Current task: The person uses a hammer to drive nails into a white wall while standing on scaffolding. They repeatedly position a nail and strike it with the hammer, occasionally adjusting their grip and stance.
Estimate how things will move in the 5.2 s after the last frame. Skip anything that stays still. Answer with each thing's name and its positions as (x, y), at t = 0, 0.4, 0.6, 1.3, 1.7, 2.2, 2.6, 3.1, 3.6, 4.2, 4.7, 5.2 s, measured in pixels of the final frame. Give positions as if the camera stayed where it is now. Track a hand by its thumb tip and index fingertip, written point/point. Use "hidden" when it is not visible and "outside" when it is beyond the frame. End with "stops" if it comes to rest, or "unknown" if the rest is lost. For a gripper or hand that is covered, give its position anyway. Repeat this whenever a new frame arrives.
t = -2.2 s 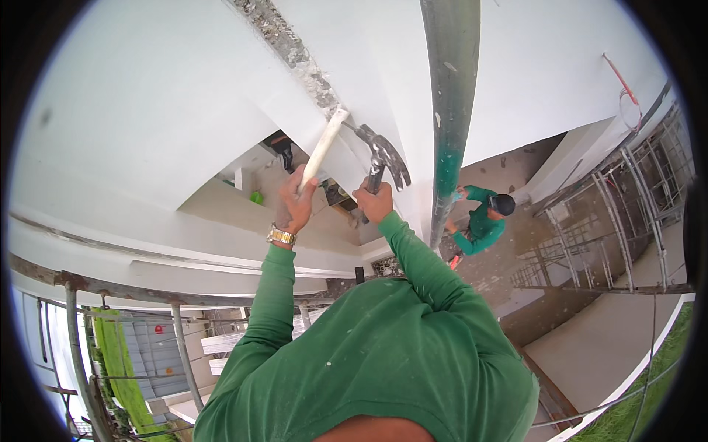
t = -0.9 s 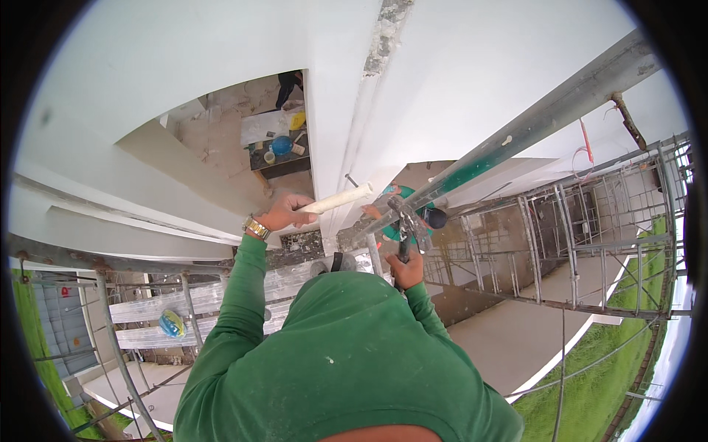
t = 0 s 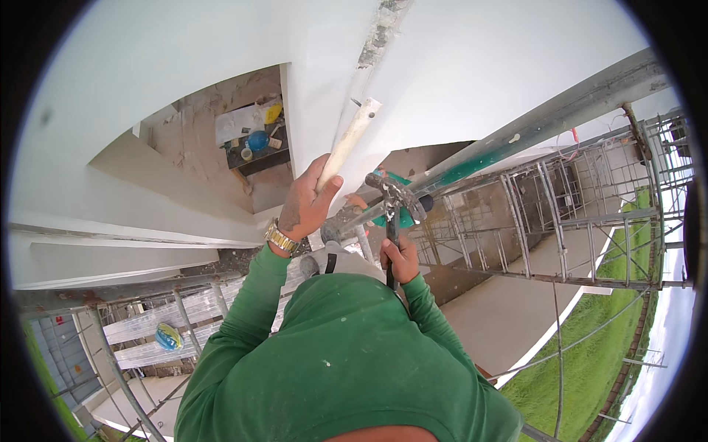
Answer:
black claw hammer: (393, 218) (433, 153) (441, 152) (434, 141) (467, 160) (422, 143) (418, 138) (425, 131) (457, 152) (412, 127) (452, 122) (485, 162)
white pipe with a nail through its tip: (340, 155) (354, 127) (354, 127) (357, 128) (358, 129) (360, 129) (361, 130) (357, 133) (358, 135) stops
left hand: (338, 176)/(327, 158) (355, 144)/(349, 131) (356, 145)/(350, 132) (357, 146)/(353, 136) (359, 145)/(355, 136) (363, 147)/(357, 135) (363, 145)/(358, 136) (363, 146)/(356, 139) (365, 147)/(359, 141) (362, 146)/(357, 148) (364, 144)/(356, 154) (364, 146)/(358, 156)
right hand: (384, 240)/(384, 250) (420, 179)/(408, 191) (419, 174)/(407, 179) (409, 170)/(408, 180) (422, 178)/(415, 180) (400, 164)/(401, 180) (400, 162)/(401, 178) (412, 156)/(409, 178) (424, 174)/(414, 179) (403, 159)/(408, 176) (433, 148)/(422, 166) (452, 170)/(430, 171)

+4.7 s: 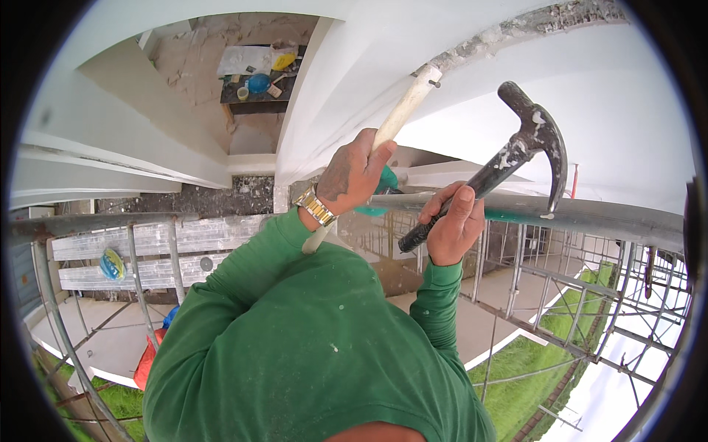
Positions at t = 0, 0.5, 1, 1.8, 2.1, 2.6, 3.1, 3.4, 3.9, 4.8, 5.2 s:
black claw hammer: (498, 169) (514, 227) (477, 206) (510, 211) (460, 152) (439, 162) (439, 165) (456, 178) (482, 197) (489, 185) (408, 202)
white pipe with a nail through its tip: (387, 133) (388, 135) (390, 129) (385, 126) (383, 127) (382, 128) (377, 117) (378, 112) (382, 116) (392, 128) (382, 137)
left hand: (395, 144)/(378, 149) (394, 146)/(378, 151) (391, 145)/(382, 146) (387, 145)/(376, 146) (388, 145)/(375, 145) (389, 145)/(376, 144) (376, 142)/(361, 127) (379, 139)/(363, 124) (387, 142)/(371, 133) (399, 149)/(381, 145) (387, 162)/(372, 148)
right hand: (470, 187)/(447, 194) (483, 221)/(456, 207) (442, 205)/(431, 195) (475, 220)/(456, 207) (437, 175)/(429, 186) (418, 184)/(410, 188) (423, 188)/(408, 199) (440, 189)/(420, 192) (455, 203)/(436, 196) (454, 178)/(442, 176) (395, 219)/(392, 226)

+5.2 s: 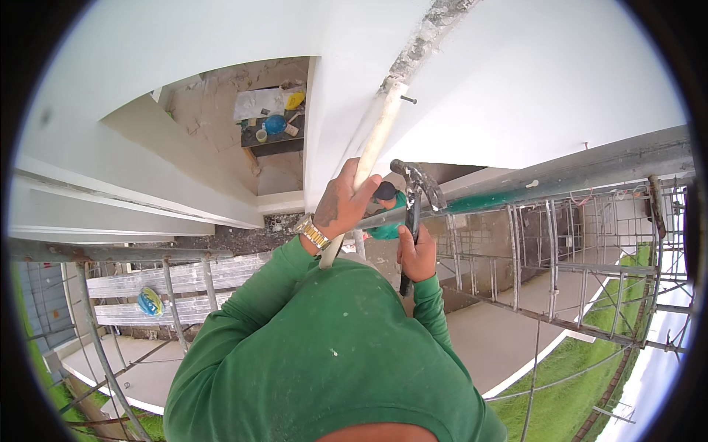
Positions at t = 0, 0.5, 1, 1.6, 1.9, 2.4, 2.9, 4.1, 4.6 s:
black claw hammer: (413, 210) (381, 286) (386, 279) (416, 229) (435, 191) (478, 186) (452, 157) (432, 159) (477, 172)
white pipe with a nail through its tip: (371, 152) (349, 192) (331, 180) (366, 144) (380, 133) (386, 135) (388, 135) (383, 139) (390, 136)
left hand: (378, 174)/(366, 165) (349, 223)/(340, 203) (331, 208)/(321, 192) (370, 166)/(356, 157) (379, 155)/(366, 149) (382, 159)/(372, 156) (385, 159)/(375, 157) (384, 161)/(373, 164) (388, 158)/(375, 164)
right hand: (401, 228)/(402, 236) (377, 299)/(385, 304) (387, 299)/(392, 295) (410, 261)/(408, 273) (424, 232)/(413, 238) (439, 202)/(432, 204) (424, 184)/(423, 196) (415, 190)/(418, 197) (447, 199)/(441, 202)

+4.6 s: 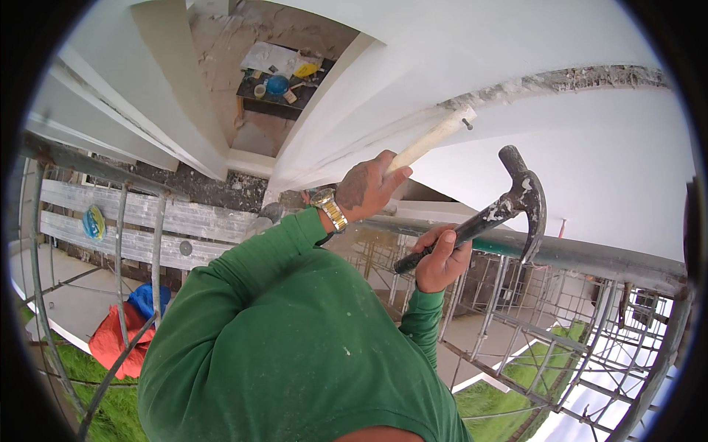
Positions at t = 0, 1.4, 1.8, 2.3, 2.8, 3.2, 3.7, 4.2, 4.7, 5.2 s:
black claw hammer: (487, 219) (456, 182) (489, 231) (494, 242) (479, 210) (478, 197) (454, 183) (477, 221) (463, 278) (437, 213)
white pipe with a nail through its tip: (417, 150) (419, 156) (419, 156) (417, 156) (413, 158) (412, 152) (408, 150) (401, 151) (396, 151) (388, 150)
left hand: (409, 170)/(390, 169) (419, 176)/(398, 181) (419, 178)/(397, 182) (415, 179)/(394, 184) (413, 180)/(392, 184) (411, 172)/(390, 173) (409, 171)/(386, 173) (402, 169)/(383, 173) (395, 170)/(376, 172) (389, 170)/(369, 171)
right hand: (452, 231)/(441, 230) (432, 202)/(429, 213) (444, 222)/(444, 223) (446, 232)/(446, 229) (442, 213)/(443, 214) (449, 219)/(442, 219) (431, 203)/(433, 209) (443, 216)/(440, 219) (427, 228)/(435, 226) (418, 206)/(417, 210)

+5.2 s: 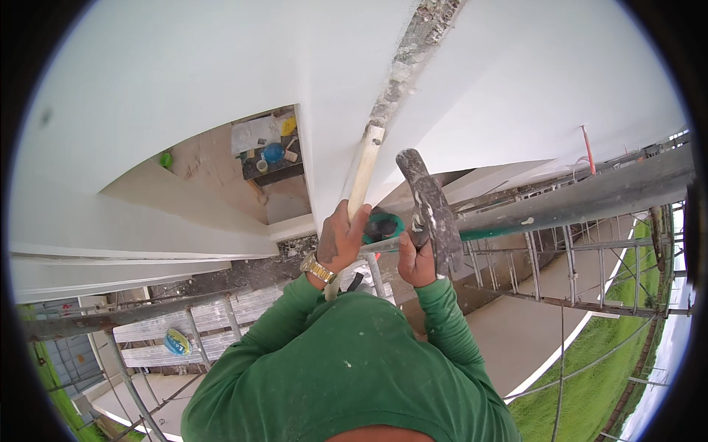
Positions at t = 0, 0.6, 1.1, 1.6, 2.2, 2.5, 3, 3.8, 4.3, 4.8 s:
black claw hammer: (424, 224) (429, 232) (425, 241) (408, 203) (408, 199) (407, 211) (406, 226) (432, 203) (394, 201) (429, 203)
white pipe with a nail through its tip: (360, 188) (346, 181) (349, 178) (351, 181) (345, 180) (347, 182) (341, 191) (356, 179) (360, 185) (354, 184)
left hand: (368, 206)/(356, 215) (346, 201)/(335, 207) (350, 201)/(337, 211) (355, 201)/(339, 211) (349, 199)/(334, 210) (354, 201)/(337, 211) (343, 208)/(329, 201) (364, 201)/(346, 205) stops
right hand: (399, 231)/(407, 231) (407, 245)/(417, 233) (396, 238)/(408, 227) (404, 223)/(411, 218) (399, 221)/(409, 224) (394, 220)/(405, 219) (400, 249)/(402, 251) (403, 217)/(410, 211) (389, 218)/(395, 225) (403, 220)/(401, 217)

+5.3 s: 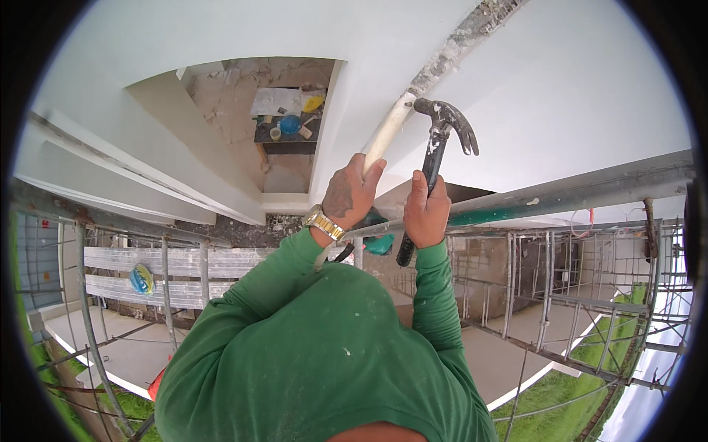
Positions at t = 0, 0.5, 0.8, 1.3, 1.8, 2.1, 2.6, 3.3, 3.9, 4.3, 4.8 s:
black claw hammer: (433, 158) (444, 170) (423, 163) (418, 184) (420, 193) (436, 181) (463, 191) (419, 167) (452, 162) (433, 163) (438, 161)
left hand: (382, 164)/(367, 172) (380, 165)/(363, 173) (383, 166)/(366, 176) (372, 177)/(355, 182) (370, 174)/(353, 171) (373, 168)/(354, 169) (376, 168)/(357, 174) stops
right hand: (418, 175)/(419, 181) (425, 186)/(419, 196) (408, 176)/(413, 185) (404, 196)/(402, 207) (409, 206)/(403, 222) (419, 194)/(416, 207) (435, 193)/(436, 193) (407, 183)/(414, 189) (430, 182)/(431, 190) (417, 176)/(421, 186) (421, 175)/(423, 187)

